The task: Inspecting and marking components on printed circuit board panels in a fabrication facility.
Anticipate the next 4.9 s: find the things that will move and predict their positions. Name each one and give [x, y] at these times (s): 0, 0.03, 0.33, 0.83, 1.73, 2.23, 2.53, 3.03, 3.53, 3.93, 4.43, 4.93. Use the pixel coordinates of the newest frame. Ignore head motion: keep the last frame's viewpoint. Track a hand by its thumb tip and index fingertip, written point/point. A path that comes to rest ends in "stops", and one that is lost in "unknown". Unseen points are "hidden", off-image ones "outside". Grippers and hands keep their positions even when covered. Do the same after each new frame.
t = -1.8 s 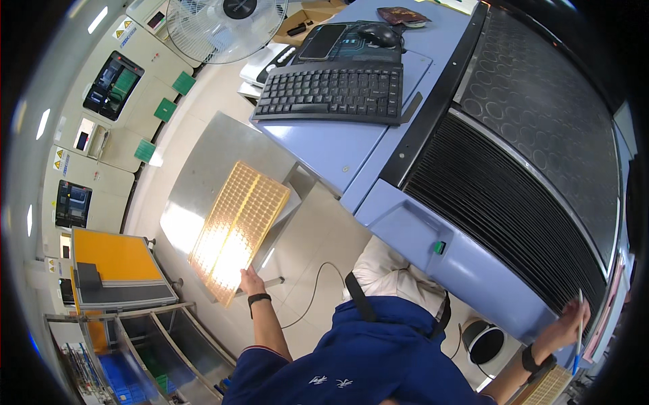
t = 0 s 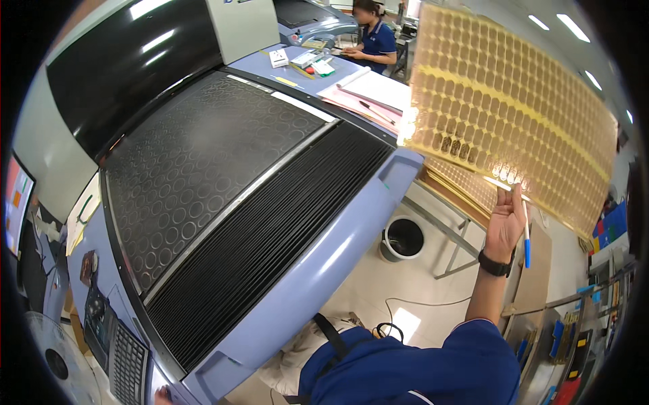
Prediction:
gold circuit board panel: [517, 109] [508, 101] [402, 52] [146, 166] [169, 206] [159, 191] [159, 191] [159, 191] hidden hidden hidden hidden
white pen with blue cap: [526, 233] [526, 233] [500, 206] [265, 168] [233, 234] [227, 238] [235, 249] [232, 258] [233, 259] [240, 281] [236, 289] [232, 293]
left hand: [162, 394]/[165, 394] [163, 393]/[166, 394] [182, 404]/[170, 394] [186, 398]/[176, 389] [137, 392]/[131, 391] unknown
right hand: [519, 188]/[518, 186] [519, 186]/[518, 184] [478, 160]/[482, 145] [235, 131]/[226, 127] [219, 252]/[212, 229] [200, 242]/[193, 228] [211, 251]/[203, 239] [209, 261]/[201, 251] [211, 262]/[203, 252] [218, 285]/[209, 275] [216, 292]/[205, 281] [219, 295]/[214, 288]

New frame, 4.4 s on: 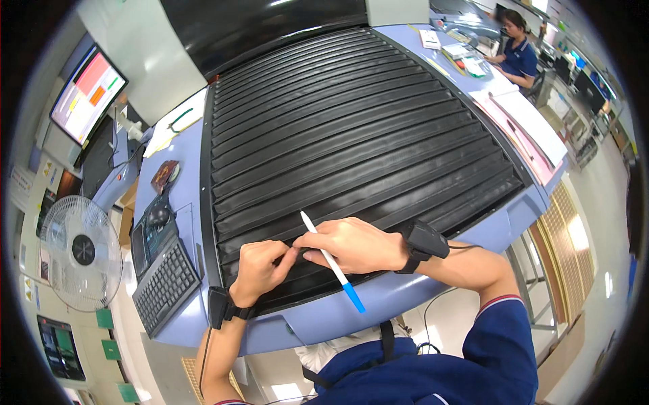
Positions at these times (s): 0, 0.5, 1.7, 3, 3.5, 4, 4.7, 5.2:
gold circuit board panel: [289, 131] [289, 131] [289, 131] [289, 131] [289, 131] [289, 131] [289, 131] [287, 149]
white pen with blue cap: [333, 262] [325, 264] [326, 262] [342, 259] [342, 258] [348, 242] [384, 159] [408, 139]
left hand: [296, 251]/[287, 257] [298, 257]/[285, 267] [275, 235]/[267, 244] unknown
right hand: [310, 257]/[303, 242] [311, 261]/[309, 251] [311, 259]/[305, 247] [320, 259]/[313, 246] [320, 259]/[314, 246] [325, 240]/[316, 228] [373, 157]/[358, 136] [376, 131]/[378, 117]

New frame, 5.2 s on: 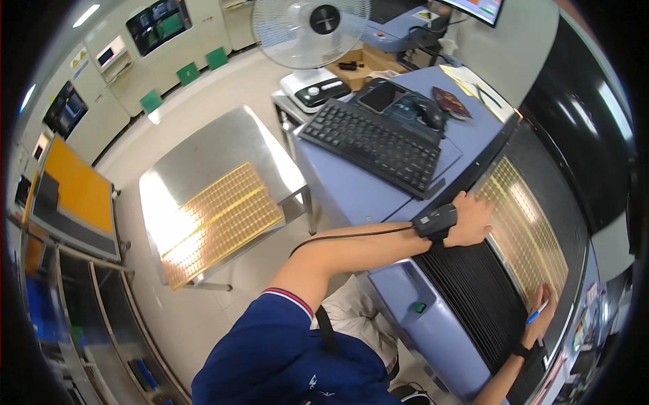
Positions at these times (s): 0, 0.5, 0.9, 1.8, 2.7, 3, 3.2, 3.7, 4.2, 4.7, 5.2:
gold circuit board panel: [525, 231] [588, 207] [561, 221] [538, 241] [544, 248] [550, 241] [550, 241] [550, 241] hidden hidden hidden
white pen with blue cap: [537, 312] [577, 302] [593, 299] [515, 314] [507, 303] [500, 318] [498, 315] [490, 323] stops
left hand: [484, 231]/[486, 207] [504, 197]/[500, 168] [505, 215]/[509, 193] [480, 238]/[486, 212] [384, 148]/[378, 123] [506, 225]/[514, 219] [492, 270]/[502, 269] [487, 292]/[500, 288] [486, 295]/[493, 293] stops
right hand: [540, 287]/[546, 283] [584, 286]/[587, 279] [584, 276]/[581, 267] [515, 296]/[523, 289] [506, 293]/[518, 286] [498, 300]/[511, 286] [492, 300]/[505, 281] [486, 306]/[497, 293] stops

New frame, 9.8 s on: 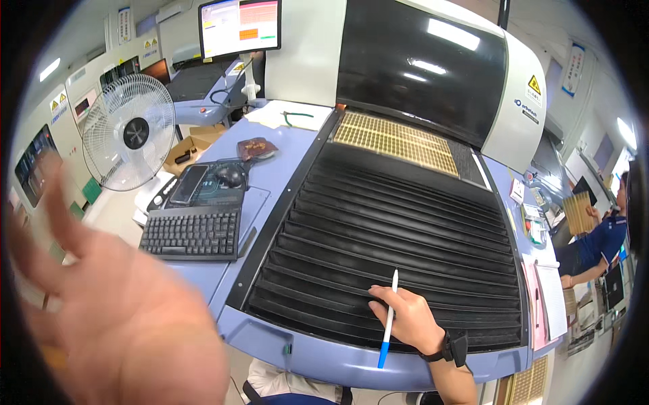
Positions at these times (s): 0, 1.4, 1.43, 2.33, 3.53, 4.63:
gold circuit board panel: [396, 141] [285, 277] [285, 280] [284, 285] [149, 334] [149, 334]
white pen with blue cap: [388, 319] [465, 349] [458, 350] [427, 371] outside hidden
right hand: [373, 305]/[375, 292] [442, 337]/[430, 334] [437, 336]/[424, 339] [404, 354]/[402, 355] outside/[497, 403] unknown

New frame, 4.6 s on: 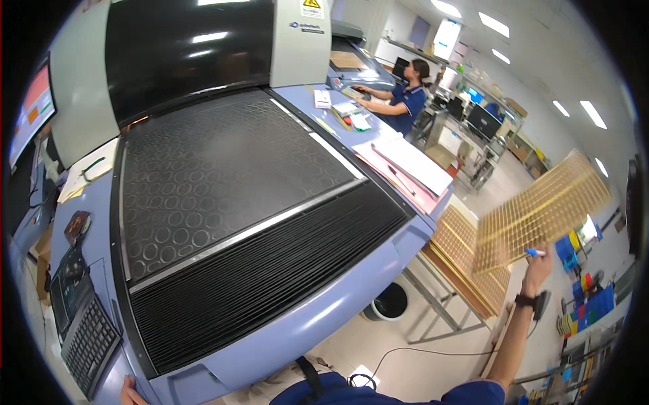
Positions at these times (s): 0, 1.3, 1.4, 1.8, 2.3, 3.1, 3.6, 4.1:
gold circuit board panel: [537, 213] [198, 195] [196, 199] [197, 202] [204, 197] [204, 197] hidden hidden
white pen with blue cap: [531, 252] [246, 235] [243, 252] [241, 259] [229, 253] [226, 300] stops
left hand: [128, 386]/[128, 379] [156, 399]/[152, 386] [156, 401]/[152, 388] [116, 389]/[111, 382] [123, 288]/[120, 281] [203, 298]/[204, 292] [201, 291]/[201, 282] [206, 293]/[204, 285]
right hand: [540, 245]/[535, 245] [229, 236]/[225, 220] [228, 252]/[223, 232] [228, 271]/[224, 245] [217, 261]/[213, 241] [214, 300]/[213, 293] [213, 295]/[210, 288] [215, 296]/[210, 288]

